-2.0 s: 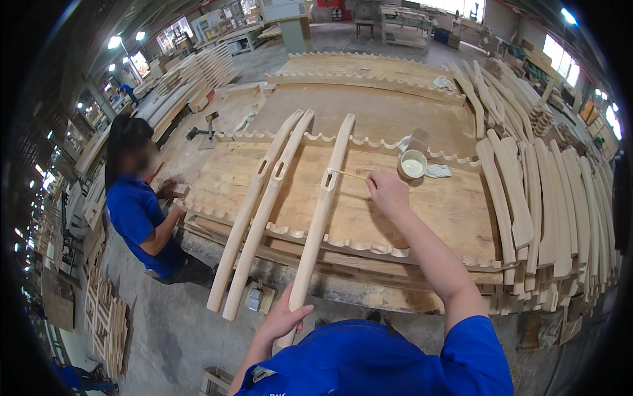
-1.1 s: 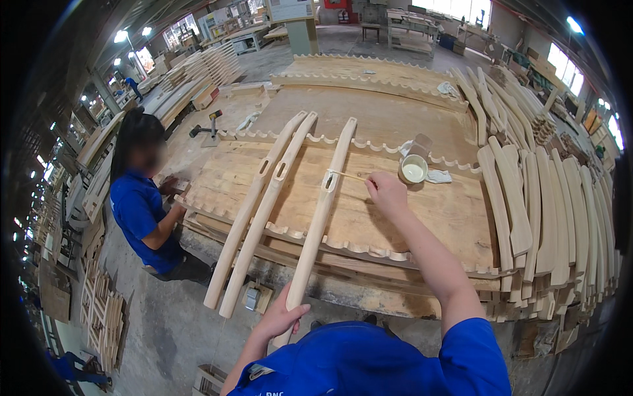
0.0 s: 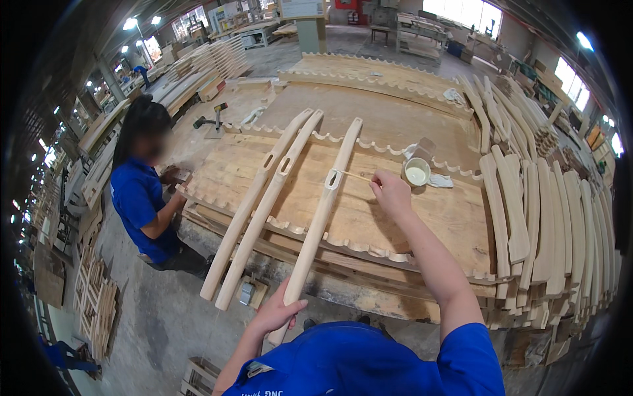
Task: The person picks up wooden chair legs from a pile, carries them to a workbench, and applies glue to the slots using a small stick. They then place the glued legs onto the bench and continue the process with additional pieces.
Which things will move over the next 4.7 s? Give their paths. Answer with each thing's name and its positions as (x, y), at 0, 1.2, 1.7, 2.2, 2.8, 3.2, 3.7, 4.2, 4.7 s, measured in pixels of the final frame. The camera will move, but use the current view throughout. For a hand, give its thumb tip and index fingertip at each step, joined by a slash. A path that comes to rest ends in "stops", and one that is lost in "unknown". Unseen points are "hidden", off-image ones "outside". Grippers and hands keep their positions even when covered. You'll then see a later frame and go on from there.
thin wooden glue stick: (358, 176) (378, 193) (413, 196) (420, 215) (441, 226) (542, 280) (539, 356) (537, 288) (508, 294)
long curved chair leg with middle slot: (323, 213) (322, 212) (223, 182) (190, 179) (209, 160) (193, 182) stops
left hand: (306, 305)/(297, 277) (306, 310)/(297, 278) (210, 248)/(205, 220) (170, 226)/(173, 219) (180, 223)/(174, 205) (335, 195)/(343, 178) (496, 229)/(491, 232) (501, 230)/(486, 218) (473, 246)/(473, 232)
right hand: (372, 183)/(376, 182) (380, 196)/(382, 195) (418, 213)/(415, 214) (421, 239)/(419, 238) (441, 245)/(437, 255) (531, 291)/(518, 297) (525, 361)/(513, 366) (528, 292)/(517, 301) (517, 290)/(505, 298)

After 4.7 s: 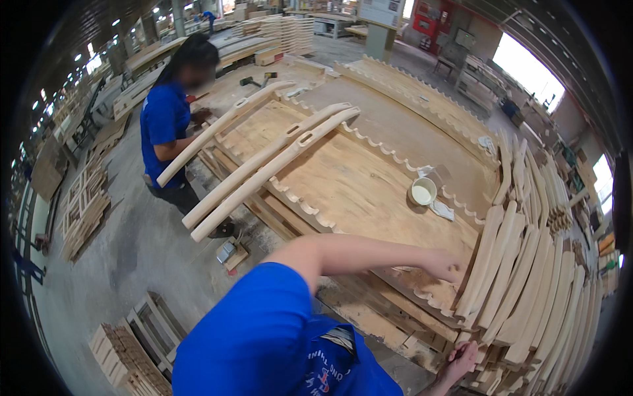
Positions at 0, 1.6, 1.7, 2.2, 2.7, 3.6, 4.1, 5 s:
thin wooden glue stick: (469, 345) (451, 374) (449, 379) (472, 388) (556, 368) (438, 382) outside outside
wooden chair piece with wide flat end: (493, 261) (481, 261) (488, 255) (506, 236) (560, 305) (553, 315) stops
left hand: (452, 280)/(457, 269) (484, 246)/(484, 262) (485, 245)/(485, 261) (506, 259)/(510, 231) (576, 308)/(575, 288) (497, 260)/(499, 244) (484, 269)/(476, 281) (501, 255)/(492, 268)
right hand: (479, 344)/(464, 347) (437, 370)/(427, 370) (434, 377)/(424, 376) (461, 384)/(452, 382) (550, 366)/(546, 367) (440, 371)/(430, 369) outside outside

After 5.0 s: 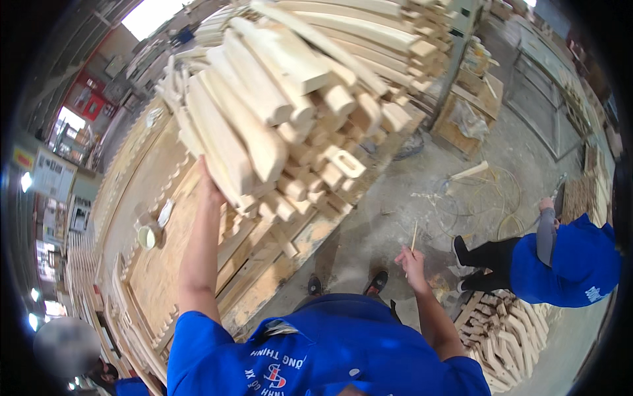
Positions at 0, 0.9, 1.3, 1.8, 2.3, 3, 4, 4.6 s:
thin wooden glue stick: (413, 240) (264, 238) (261, 250) (226, 270) (223, 267) (221, 268) (222, 267) (228, 262)
short chair leg with end slot: (213, 148) (221, 155) (230, 149) (223, 152) (225, 153) (221, 156) (217, 153) (222, 150)
left hand: (200, 154)/(226, 152) (207, 144)/(232, 145) (216, 139)/(228, 150) (209, 139)/(233, 152) (207, 136)/(233, 143) (199, 142)/(224, 142) (201, 129)/(226, 124) (205, 128)/(228, 126)
right hand: (402, 247)/(397, 261) (270, 247)/(276, 243) (281, 266)/(283, 260) (242, 265)/(237, 246) (234, 261)/(235, 249) (235, 257)/(234, 250) (230, 258)/(233, 251) (246, 255)/(244, 243)

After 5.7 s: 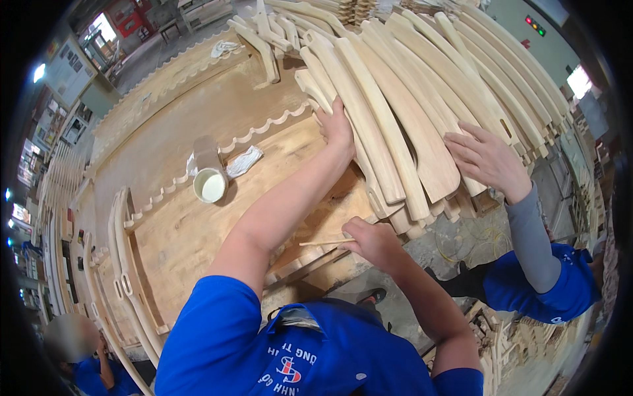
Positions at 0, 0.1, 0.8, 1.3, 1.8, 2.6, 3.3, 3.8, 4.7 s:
thin wooden glue stick: (326, 243) (327, 238) (382, 261) (444, 266) (454, 264) (377, 289) outside outside outside
short chair leg with end slot: (361, 117) (356, 115) (338, 127) (324, 131) (343, 133) (328, 145) stops
left hand: (338, 97)/(325, 104) (335, 100)/(325, 106) (348, 117)/(324, 110) (336, 122)/(305, 106) (344, 108)/(310, 98) (153, 379)/(148, 366) unknown
right hand: (345, 247)/(349, 232) (344, 245)/(350, 230) (398, 274)/(398, 266) (442, 285)/(437, 281) (448, 283)/(440, 282) (385, 306)/(379, 307) outside outside outside

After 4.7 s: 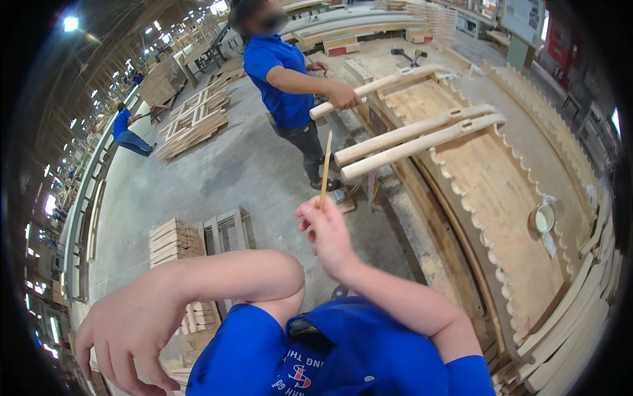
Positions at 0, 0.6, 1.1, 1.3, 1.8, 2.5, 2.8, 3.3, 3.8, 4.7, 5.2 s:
thin wooden glue stick: (325, 170) (476, 232) (452, 246) (462, 288) (482, 370) (496, 376) (499, 318) (475, 297) (486, 320) (534, 273) (547, 231)
short chair leg with end slot: (561, 309) (561, 309) (561, 309) (561, 309) (561, 309) (540, 242) (459, 199) (389, 215) (365, 240) (379, 272) (384, 283)
left hand: (88, 339)/(97, 375) (235, 153)/(251, 138) (343, 101)/(351, 100) (404, 141)/(414, 139) (558, 309)/(558, 294) (511, 266)/(518, 251) (417, 241)/(430, 218) (362, 256)/(361, 230) (335, 265)/(338, 249) (350, 304)/(347, 288) (350, 313)/(351, 292)
right hand: (300, 212)/(304, 215) (456, 238)/(451, 245) (437, 249)/(430, 248) (440, 290)/(436, 284) (468, 367)/(466, 360) (481, 373)/(481, 368) (484, 325)/(480, 321) (459, 309)/(453, 306) (471, 331)/(465, 329) (516, 296)/(513, 290) (548, 252)/(548, 248)

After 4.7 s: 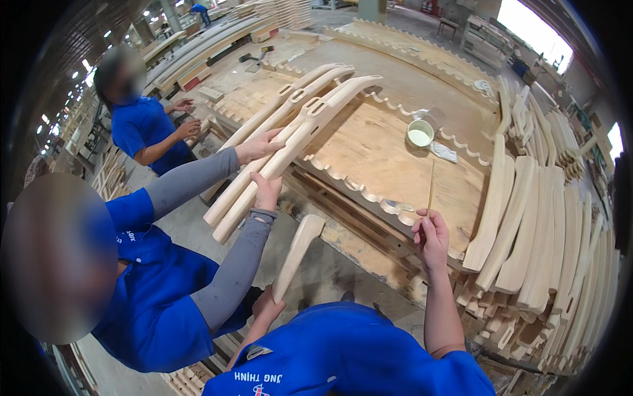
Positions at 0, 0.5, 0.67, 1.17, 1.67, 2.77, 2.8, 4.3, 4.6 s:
thin wooden glue stick: (431, 188) (428, 143) (430, 127) (425, 136) (432, 141) (428, 138) (426, 138) (384, 184) (385, 183)
short chair leg with end slot: (292, 261) (297, 269) (305, 263) (319, 230) (331, 230) (322, 236) stops
left hand: (282, 302)/(273, 289) (283, 309)/(274, 291) (288, 309)/(279, 287) (304, 280)/(304, 258) (313, 273)/(317, 258) (310, 280)/(312, 263) (310, 280)/(311, 263) (304, 276)/(307, 257) (300, 278)/(305, 259)
right hand: (424, 219)/(418, 215) (440, 162)/(441, 158) (448, 136)/(450, 132) (439, 138)/(440, 137) (442, 154)/(440, 156) (439, 154)/(441, 155) (438, 154)/(439, 155) (403, 199)/(401, 202) (401, 198)/(401, 196)

